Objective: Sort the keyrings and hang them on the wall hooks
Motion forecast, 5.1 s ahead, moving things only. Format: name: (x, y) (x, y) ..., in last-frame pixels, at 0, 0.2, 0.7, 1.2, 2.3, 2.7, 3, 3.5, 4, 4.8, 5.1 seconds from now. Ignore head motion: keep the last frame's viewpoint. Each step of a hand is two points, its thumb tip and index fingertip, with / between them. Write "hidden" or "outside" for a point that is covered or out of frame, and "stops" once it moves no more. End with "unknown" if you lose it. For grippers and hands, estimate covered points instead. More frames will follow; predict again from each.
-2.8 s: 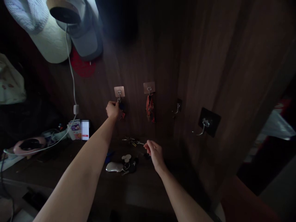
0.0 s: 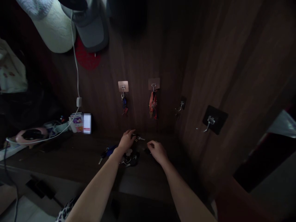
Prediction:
small dark keyring: hidden hidden hidden hidden (138, 145) (138, 145) (139, 145) (154, 137) (167, 121) (176, 118) (177, 114)
left hand: (134, 137)/(135, 130) (139, 139)/(137, 132) (137, 152)/(146, 148) (137, 153)/(147, 153) (138, 143)/(138, 144) (136, 141)/(136, 143) (136, 141)/(136, 142) (139, 147)/(141, 148) stops
right hand: (148, 144)/(146, 145) (146, 145)/(143, 146) (151, 141)/(149, 141) (149, 146)/(147, 147) (142, 142)/(142, 144) (141, 143)/(141, 143) (142, 142)/(142, 142) (154, 134)/(154, 132) (167, 118)/(169, 118) (174, 120)/(176, 119) (170, 127)/(173, 127)

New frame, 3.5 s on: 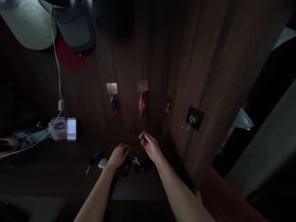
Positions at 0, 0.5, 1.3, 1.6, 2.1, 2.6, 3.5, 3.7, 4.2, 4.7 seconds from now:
small dark keyring: (144, 138) (156, 122) (164, 118) (165, 114) stops
left hand: (130, 149)/(132, 150) (130, 149)/(131, 151) (130, 149)/(131, 151) (130, 149)/(131, 151) (127, 145)/(128, 148) (121, 143)/(122, 144) (130, 147)/(132, 147) (130, 146)/(131, 147) (127, 143)/(128, 144) (129, 144)/(131, 147)
right hand: (145, 135)/(144, 133) (156, 119)/(157, 119) (163, 120)/(164, 120) (159, 127)/(161, 127) (145, 136)/(146, 134) (135, 148)/(133, 148) (133, 147)/(132, 147) (133, 145)/(132, 145) (130, 145)/(129, 144) (134, 140)/(135, 142)

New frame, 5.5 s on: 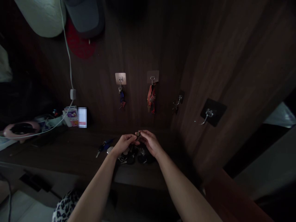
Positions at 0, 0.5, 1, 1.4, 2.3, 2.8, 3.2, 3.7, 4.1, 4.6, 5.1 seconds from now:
small ring of brass keys: (138, 135) (138, 135) (139, 135) (146, 133) (155, 131) (166, 115) (170, 106) (173, 110) stops
left hand: (138, 137)/(139, 141) (137, 135)/(140, 139) (136, 135)/(141, 139) (135, 134)/(140, 138) (136, 135)/(139, 137) (136, 136)/(140, 138) (136, 136)/(140, 138) (136, 136)/(139, 138) (136, 136)/(139, 137) (120, 129)/(121, 128) (125, 135)/(128, 134)
right hand: (141, 133)/(140, 132) (142, 131)/(141, 132) (143, 131)/(142, 132) (149, 128)/(149, 129) (157, 126)/(157, 126) (168, 109)/(167, 109) (170, 103)/(172, 102) (172, 113)/(173, 111) (169, 124)/(169, 121) (162, 129)/(162, 127) (153, 131)/(151, 131)

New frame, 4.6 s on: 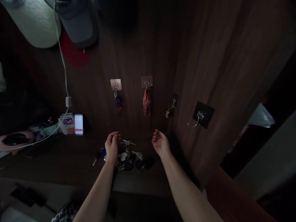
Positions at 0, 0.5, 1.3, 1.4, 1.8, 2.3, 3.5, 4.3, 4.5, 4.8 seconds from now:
small ring of silver keys: (138, 155) (138, 155) (138, 151) (138, 150) (136, 146) (133, 143) (134, 143) (147, 135) (154, 132) (157, 123)
left hand: (117, 135)/(118, 133) (122, 140)/(125, 139) (130, 143)/(133, 142) (132, 144)/(135, 144) (135, 144)/(136, 144) (131, 140)/(131, 141) (131, 141)/(131, 141) (133, 143)/(135, 145) stops
right hand: (159, 132)/(158, 131) (149, 135)/(148, 135) (139, 147)/(139, 148) (139, 144)/(139, 145) (136, 142)/(137, 142) (133, 146)/(133, 138) (134, 141)/(134, 140) (148, 131)/(148, 132) (153, 127)/(154, 128) (158, 119)/(159, 119)

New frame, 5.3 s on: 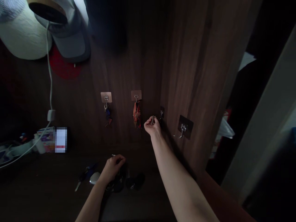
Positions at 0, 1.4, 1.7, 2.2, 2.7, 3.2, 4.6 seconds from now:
ring with long silver keys: hidden (118, 159) (118, 159) (118, 159) (119, 161) (124, 159) (125, 161)
left hand: (125, 159)/(126, 162) (116, 155)/(118, 153) (108, 155)/(111, 150) (117, 159)/(119, 157) (118, 159)/(120, 160) (123, 158)/(123, 159) (121, 155)/(121, 156)
right hand: (152, 117)/(152, 118) (148, 143)/(149, 142) (143, 145)/(144, 144) (133, 151)/(132, 152) (129, 156)/(128, 157) (125, 159)/(123, 156) (124, 157)/(126, 157)

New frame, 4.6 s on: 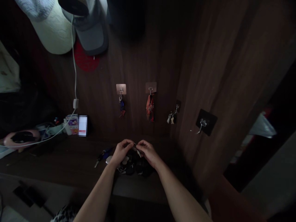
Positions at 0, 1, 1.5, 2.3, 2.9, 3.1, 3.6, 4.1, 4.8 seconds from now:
ring with long silver keys: (137, 149) (139, 147) (147, 140) (163, 128) (168, 117) (169, 119) stops
left hand: (133, 143)/(134, 145) (135, 145)/(136, 142) (135, 148)/(137, 148) (136, 149)/(138, 150) (136, 149)/(138, 151) (137, 149)/(138, 151) (136, 149)/(138, 151) (135, 148)/(137, 147) (103, 148)/(104, 142)
right hand: (136, 146)/(139, 147) (138, 145)/(139, 144) (147, 138)/(149, 137) (162, 124)/(165, 125) (168, 113)/(169, 114) (169, 116)/(170, 116) (167, 127)/(169, 128) (154, 146)/(156, 144) (152, 148)/(153, 147)

